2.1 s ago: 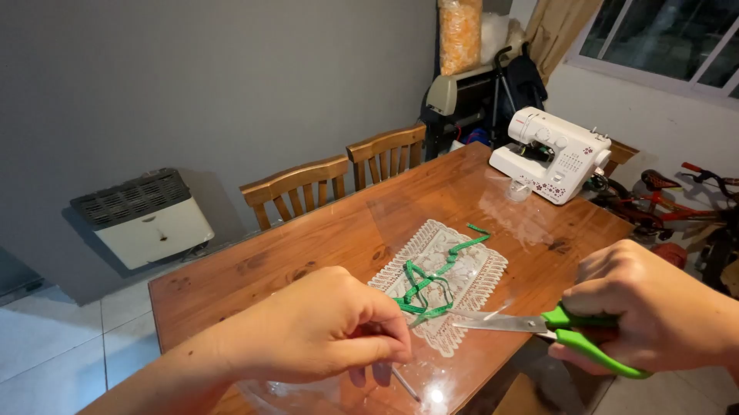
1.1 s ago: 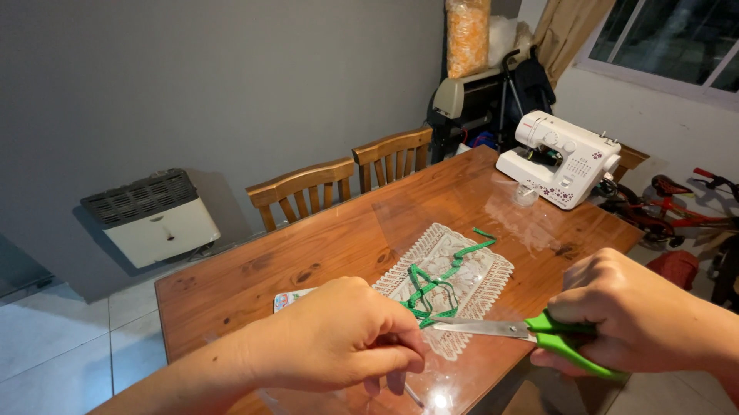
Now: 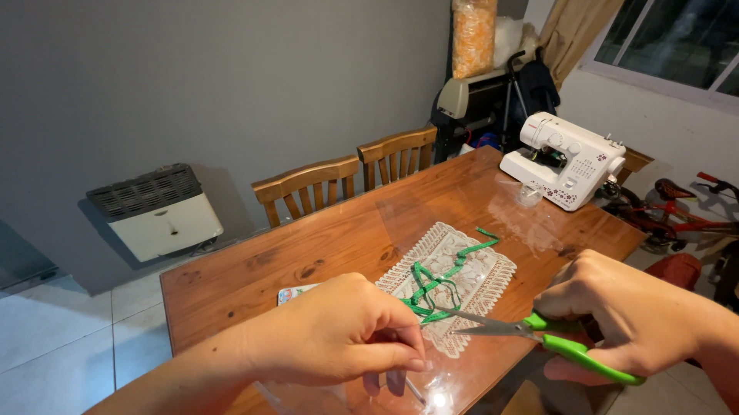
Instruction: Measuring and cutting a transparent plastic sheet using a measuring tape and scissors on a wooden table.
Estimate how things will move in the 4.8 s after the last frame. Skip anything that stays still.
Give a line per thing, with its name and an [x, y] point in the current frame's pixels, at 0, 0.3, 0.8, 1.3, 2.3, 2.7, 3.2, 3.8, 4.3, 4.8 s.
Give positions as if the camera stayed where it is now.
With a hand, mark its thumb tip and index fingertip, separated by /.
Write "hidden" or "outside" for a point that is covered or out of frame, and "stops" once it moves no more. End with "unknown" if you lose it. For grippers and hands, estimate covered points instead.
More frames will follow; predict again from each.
green-handled scissors: [529, 331] [526, 335] [524, 331] [522, 330] [641, 239] [475, 297] [359, 393] [438, 403] outside outside
pink pen: [416, 393] [416, 393] [416, 393] [416, 393] [416, 393] [416, 393] [416, 393] [422, 388] outside outside
transparent plastic sheet: [369, 386] [370, 389] [370, 390] [376, 388] [408, 312] [356, 369] outside [259, 410] stops
left hand: [424, 366]/[411, 380] [427, 368]/[411, 381] [428, 369]/[426, 381] [430, 369]/[417, 380] [292, 248]/[306, 247] [258, 321]/[264, 324] outside [384, 381]/[375, 349] outside outside
right hand: [536, 367]/[586, 333] [534, 369]/[581, 339] [525, 357]/[578, 341] [524, 359]/[575, 343] [539, 251]/[580, 234] [432, 316]/[459, 304] [356, 401]/[365, 393] [423, 408]/[436, 396] outside outside

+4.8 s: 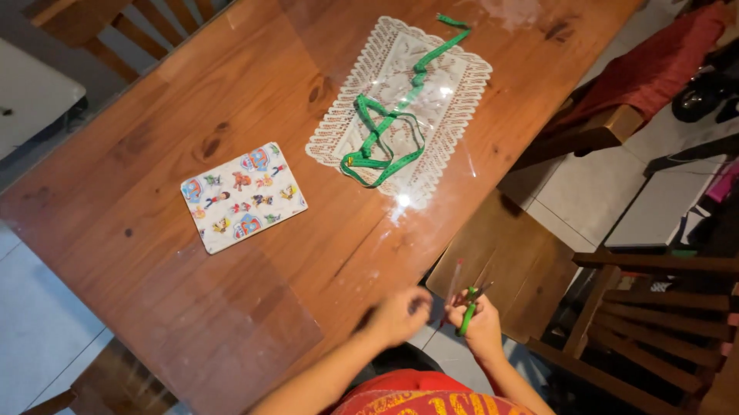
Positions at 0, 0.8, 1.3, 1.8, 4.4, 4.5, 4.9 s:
green-handled scissors: [471, 305] [494, 321] [492, 333] [498, 323] [346, 219] [379, 205] [550, 139]
pink pen: [450, 295] [475, 318] [472, 325] [472, 319] hidden hidden hidden
transparent plastic sheet: [219, 334] [219, 334] [219, 334] [219, 334] hidden hidden [426, 141]
left hand: [425, 306]/[432, 303] [359, 233]/[357, 217] [364, 225]/[362, 219] [419, 357]/[437, 334] unknown
right hand: [445, 309]/[458, 299] [467, 325]/[463, 322] [465, 330]/[462, 330] [466, 324]/[461, 322] [338, 227]/[342, 228] [371, 209]/[378, 215] [538, 143]/[536, 153]

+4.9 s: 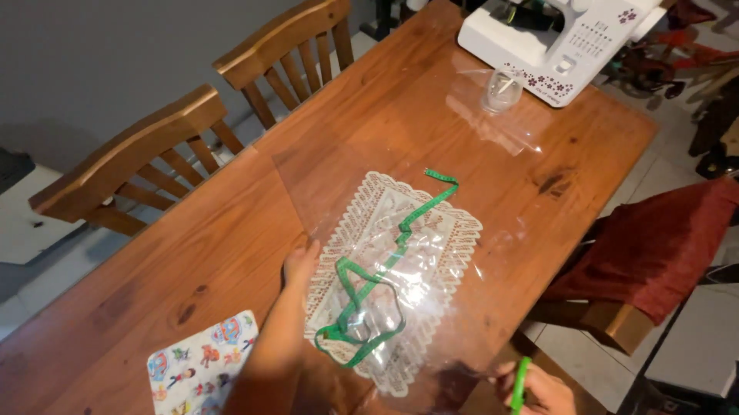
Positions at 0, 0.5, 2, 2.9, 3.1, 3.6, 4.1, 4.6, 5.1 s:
green-handled scissors: [520, 386] [599, 305] [707, 248] [562, 175] [544, 167] [522, 153] [463, 119] outside outside
transparent plastic sheet: [398, 323] [441, 263] [506, 248] [407, 248] [401, 263] [413, 269] [405, 303] outside outside
transparent plastic sheet: [497, 112] [497, 112] [497, 112] [497, 112] [501, 111] [496, 126] [477, 50] [217, 364] outside
left hand: [318, 240]/[320, 253] [322, 226]/[317, 232] [426, 236]/[420, 232] [349, 243]/[342, 236] [341, 251]/[336, 241] [340, 250]/[337, 245] [339, 267]/[328, 253] outside/[165, 411] outside
right hand: [504, 397]/[506, 396] [571, 282]/[589, 289] [657, 222]/[667, 224] [542, 181]/[569, 182] [543, 174]/[551, 173] [528, 158]/[536, 157] [469, 118]/[489, 113] outside outside

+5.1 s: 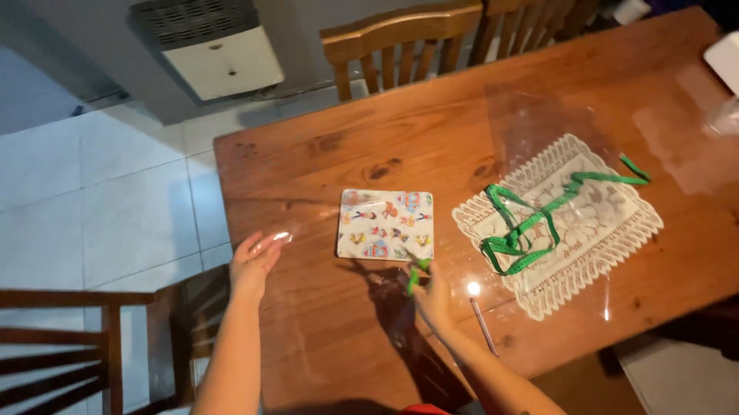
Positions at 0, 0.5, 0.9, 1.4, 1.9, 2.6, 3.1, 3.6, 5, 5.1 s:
green-handled scissors: [416, 270] [413, 205] [592, 221] [606, 250] [602, 256] stops
cartoon-print notebook: [386, 225] [382, 234] [505, 208] [563, 233] stops
transparent plastic sheet: [335, 323] [337, 333] [363, 362] [365, 326] [374, 326] [374, 326] [374, 326] [361, 306] [356, 275] [355, 274]
transparent plastic sheet: [346, 288] [335, 271] [340, 280] [353, 259] [357, 257] [341, 242] [333, 260] [341, 276] [343, 255] [343, 253]
left hand: [273, 249]/[257, 235] [268, 283]/[253, 280] [295, 351]/[293, 354] [302, 328]/[299, 328] [376, 323]/[357, 298] [368, 326]/[348, 304] [359, 367]/[349, 341] [335, 387]/[335, 362] [296, 288]/[281, 283] [296, 283]/[284, 282]
right hand: [414, 279]/[424, 263] [420, 217]/[430, 201] [562, 219]/[584, 210] [604, 266]/[633, 260] [434, 249]/[437, 244] [360, 178]/[360, 181] [376, 278]/[371, 268] [408, 349]/[399, 333] [404, 254]/[407, 257] [402, 251]/[406, 255]

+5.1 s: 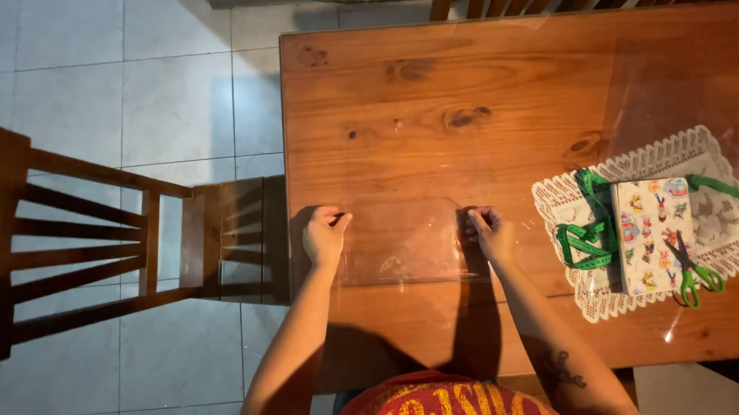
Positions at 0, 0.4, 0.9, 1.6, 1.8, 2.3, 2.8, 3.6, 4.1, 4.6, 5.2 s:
transparent plastic sheet: [406, 221] [409, 216] [408, 214] [406, 217] [405, 217] [405, 218] [406, 208] stops
left hand: [349, 217]/[336, 214] [348, 209]/[340, 207] [375, 217]/[367, 197] [393, 231]/[370, 199] [393, 230]/[369, 198] [357, 208]/[349, 191] [345, 174]/[335, 177] [363, 186]/[357, 179] [386, 204]/[365, 173] [352, 183]/[344, 165] [345, 180]/[341, 169]
right hand: [471, 212]/[473, 216] [472, 204]/[472, 209] [470, 202]/[473, 209] [469, 201]/[473, 207] [469, 201]/[474, 208] [471, 199]/[472, 198] [472, 177]/[474, 181] stops

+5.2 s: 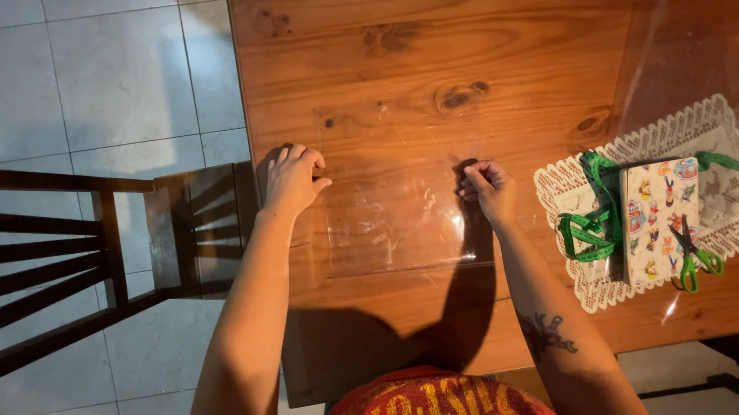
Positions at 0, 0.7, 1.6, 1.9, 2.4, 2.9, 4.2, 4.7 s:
left hand: [326, 182]/[321, 170] [330, 184]/[325, 171] [338, 194]/[337, 183] [350, 203]/[339, 180] [350, 203]/[340, 179] [391, 233]/[385, 202] [415, 289]/[413, 265] unknown
right hand: [468, 168]/[470, 172] [469, 168]/[471, 171] [468, 166]/[471, 170] [468, 166]/[471, 171] [407, 214]/[408, 194] [389, 232]/[382, 203] [576, 255]/[574, 239] [594, 250]/[604, 243]

